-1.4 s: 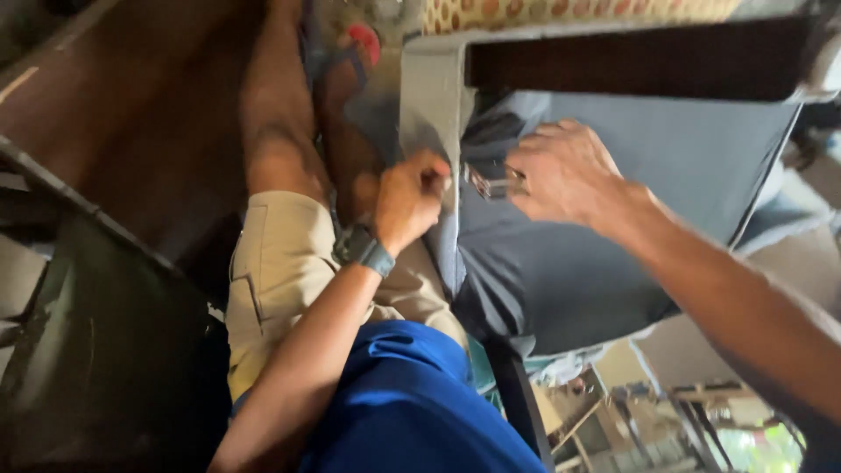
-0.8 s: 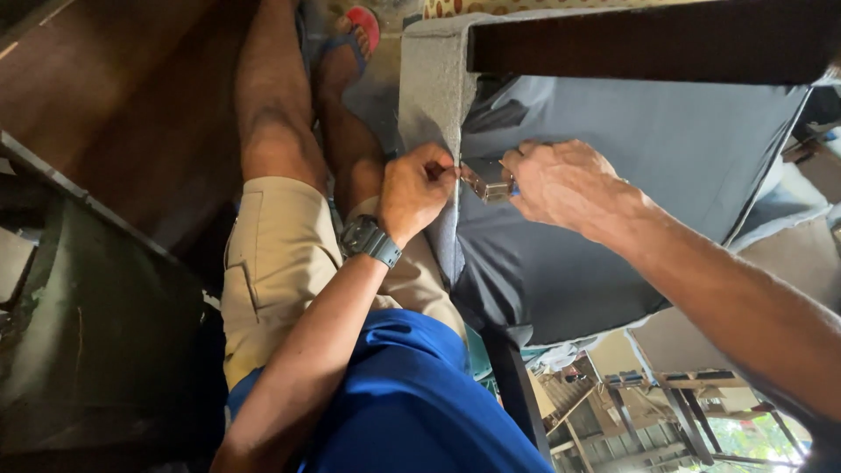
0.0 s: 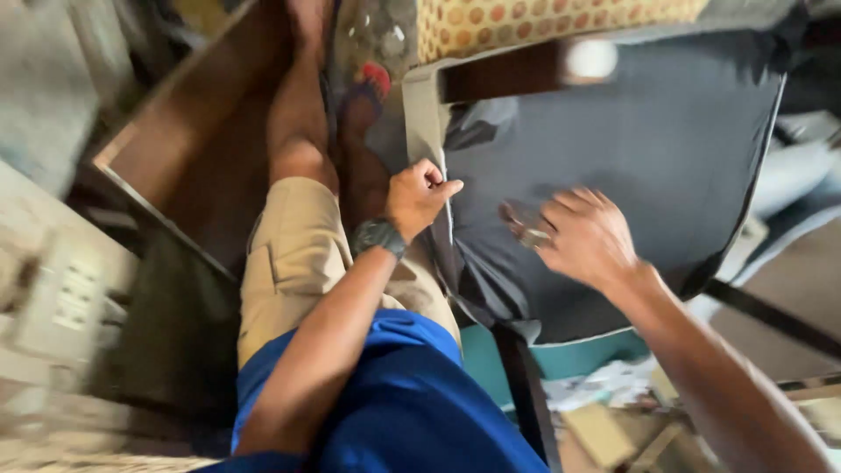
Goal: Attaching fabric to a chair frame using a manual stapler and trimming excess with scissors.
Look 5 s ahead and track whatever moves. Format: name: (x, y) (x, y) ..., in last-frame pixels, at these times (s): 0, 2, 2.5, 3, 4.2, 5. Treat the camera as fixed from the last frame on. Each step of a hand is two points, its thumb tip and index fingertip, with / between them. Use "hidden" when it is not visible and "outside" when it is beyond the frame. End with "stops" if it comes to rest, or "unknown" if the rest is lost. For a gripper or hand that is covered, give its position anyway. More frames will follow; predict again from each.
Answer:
metal staple gun: (528, 229) hidden hidden hidden (618, 345) (546, 303)
black lining fabric: (611, 177) (641, 286) (630, 259) (627, 252) (603, 257) (598, 249)
left hand: (451, 185)/(438, 185) (496, 314)/(487, 310) (502, 302)/(495, 303) (517, 312)/(500, 309) (482, 296)/(487, 310) (483, 292)/(485, 307)

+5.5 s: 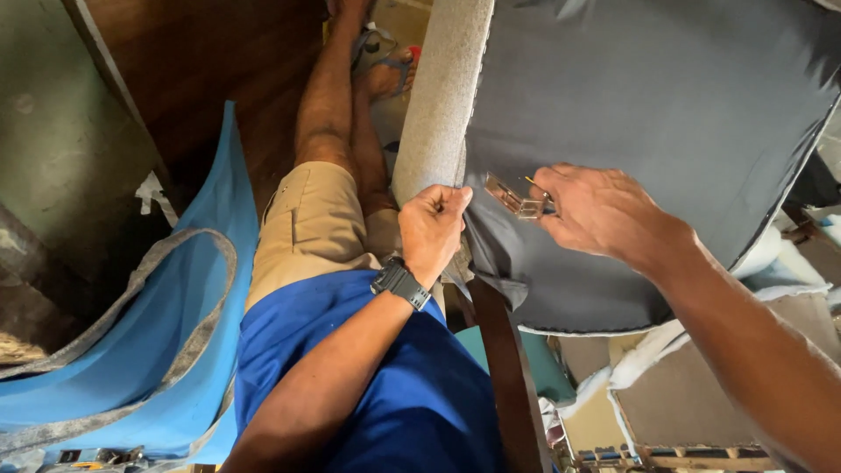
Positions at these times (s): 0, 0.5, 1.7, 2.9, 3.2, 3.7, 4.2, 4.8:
metal staple gun: (520, 200) (498, 186) (488, 189) (496, 196) (497, 175) (487, 167) (489, 174) (490, 166)
black lining fabric: (637, 151) (639, 147) (629, 136) (635, 141) (636, 139) (629, 128) (646, 133) (636, 124)
right hand: (539, 214)/(554, 209) (509, 201)/(530, 195) (497, 203)/(515, 197) (502, 210)/(521, 200) (512, 186)/(528, 186) (503, 178)/(523, 183) (495, 196)/(521, 187) (498, 178)/(521, 179)

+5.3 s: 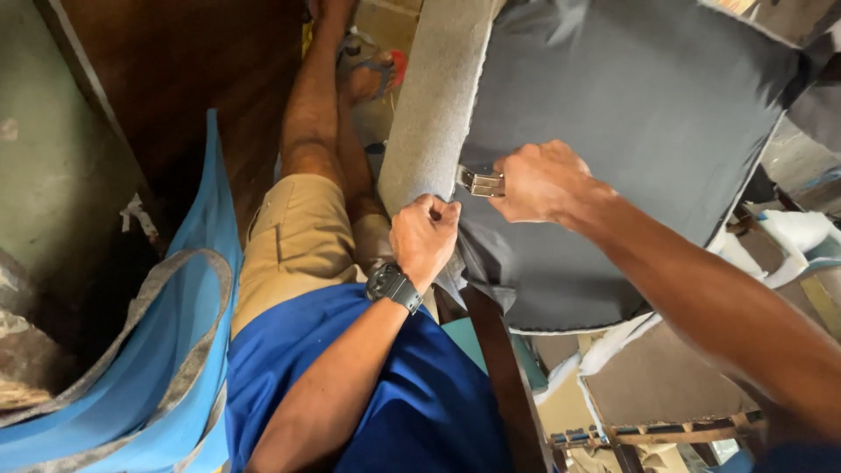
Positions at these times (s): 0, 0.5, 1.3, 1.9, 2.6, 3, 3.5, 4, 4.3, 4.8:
metal staple gun: (484, 183) (492, 167) (519, 221) (494, 235) (481, 236) (474, 238) (475, 233) (487, 227) (482, 218) (477, 220)
black lining fabric: (624, 151) (636, 157) (628, 176) (623, 172) (616, 168) (609, 166) (614, 167) (617, 165) (619, 166) (613, 160)
left hand: (454, 204)/(451, 214) (467, 209)/(457, 223) (467, 241)/(458, 258) (464, 239)/(452, 250) (453, 238)/(446, 246) stops
right hand: (492, 193)/(515, 197) (494, 193)/(520, 185) (534, 226)/(546, 228) (510, 241)/(524, 237) (499, 246)/(516, 243) (493, 249)/(508, 244) (481, 247)/(500, 242) (495, 234)/(510, 232) (495, 230)/(508, 228) (488, 231)/(504, 231)

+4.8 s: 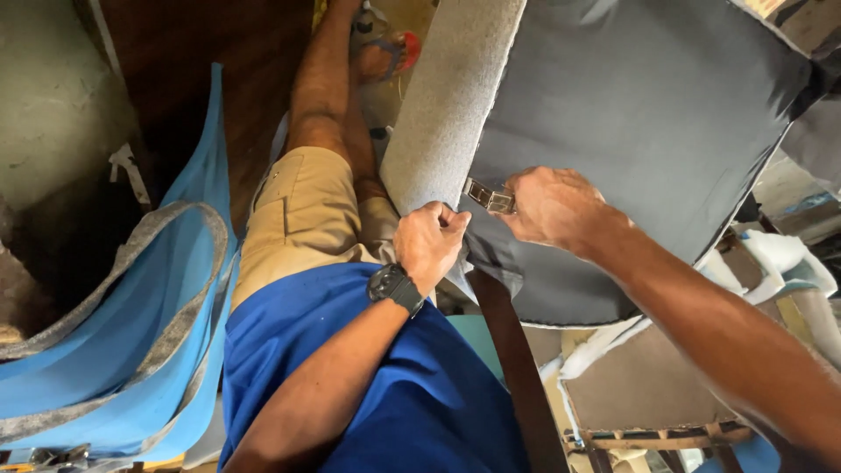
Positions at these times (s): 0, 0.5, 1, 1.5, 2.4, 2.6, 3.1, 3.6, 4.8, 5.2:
metal staple gun: (491, 198) (493, 198) (503, 188) (508, 219) (484, 247) (481, 246) (488, 248) (492, 236) (518, 243) (581, 344)
black lining fabric: (637, 145) (635, 147) (637, 162) (633, 162) (624, 161) (623, 160) (622, 156) (630, 166) (632, 169) (644, 199)
left hand: (464, 214)/(455, 227) (464, 214)/(453, 227) (491, 238)/(469, 251) (483, 238)/(466, 255) (466, 242)/(459, 257) (467, 243)/(460, 259) (470, 242)/(459, 261) (469, 249)/(464, 259) (473, 245)/(461, 258) (469, 245)/(453, 242)
right hand: (503, 210)/(518, 212) (498, 209)/(518, 206) (509, 199)/(527, 196) (531, 231)/(538, 227) (506, 252)/(517, 241) (505, 253)/(515, 244) (508, 252)/(512, 240) (511, 239)/(522, 230) (529, 249)/(545, 252) (566, 353)/(596, 345)

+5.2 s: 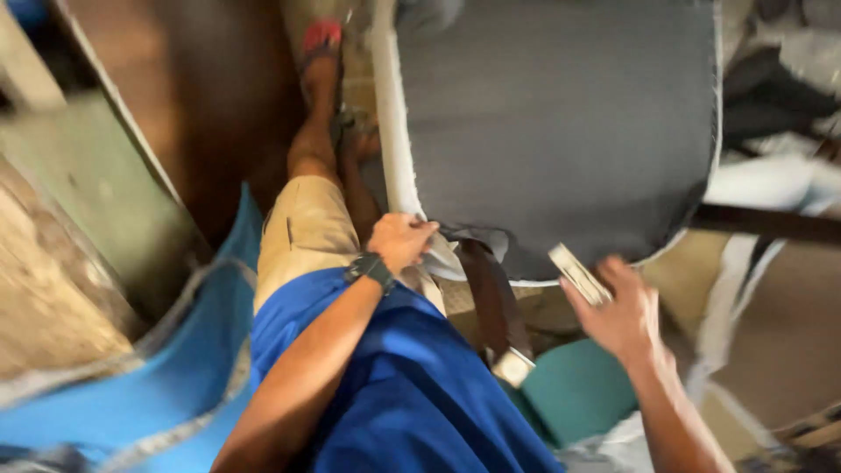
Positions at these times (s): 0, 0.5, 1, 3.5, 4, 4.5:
metal staple gun: (580, 275) (460, 412) (380, 414) hidden hidden hidden
black lining fabric: (559, 125) (593, 114) stops
left hand: (438, 226)/(430, 232) (408, 221)/(437, 202) (477, 146)/(486, 96) outside unknown
right hand: (565, 286)/(598, 271) (456, 406)/(450, 418) (373, 414)/(370, 416) unknown

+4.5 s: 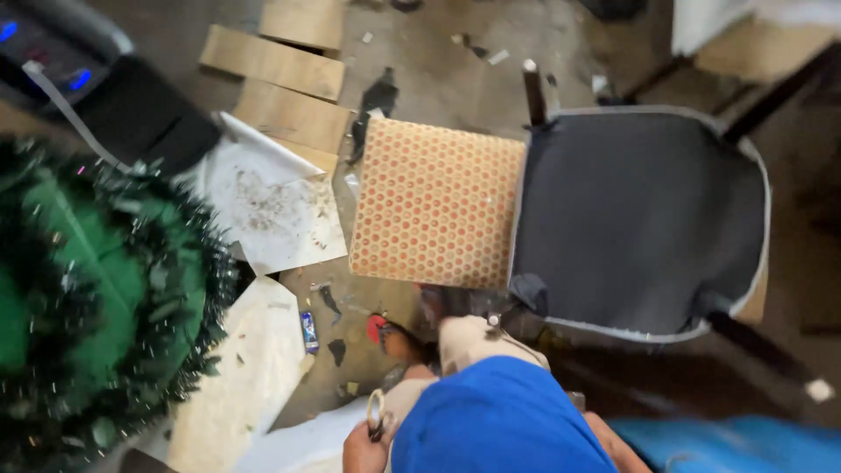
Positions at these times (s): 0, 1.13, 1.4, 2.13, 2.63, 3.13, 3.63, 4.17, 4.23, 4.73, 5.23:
metal staple gun: hidden (450, 437) outside hidden hidden hidden hidden hidden hidden hidden hidden
brass-handled scissors: (377, 418) (317, 268) (367, 279) (580, 286) (554, 337) (552, 323) (560, 380) (492, 371) (485, 371) (459, 360) (469, 349)
black lining fabric: (641, 221) (641, 221) (641, 221) (641, 221) (641, 221) (641, 221) (641, 221) (641, 221) (641, 221) (588, 219) (588, 218)
left hand: (393, 426)/(382, 433) (348, 300)/(336, 289) (366, 291)/(352, 274) (569, 286)/(574, 292) (549, 326)/(562, 336) (568, 326)/(573, 321) (524, 280)/(532, 277) (468, 238)/(469, 244) (484, 243)/(483, 246) (540, 280)/(545, 286) (550, 290)/(540, 274)

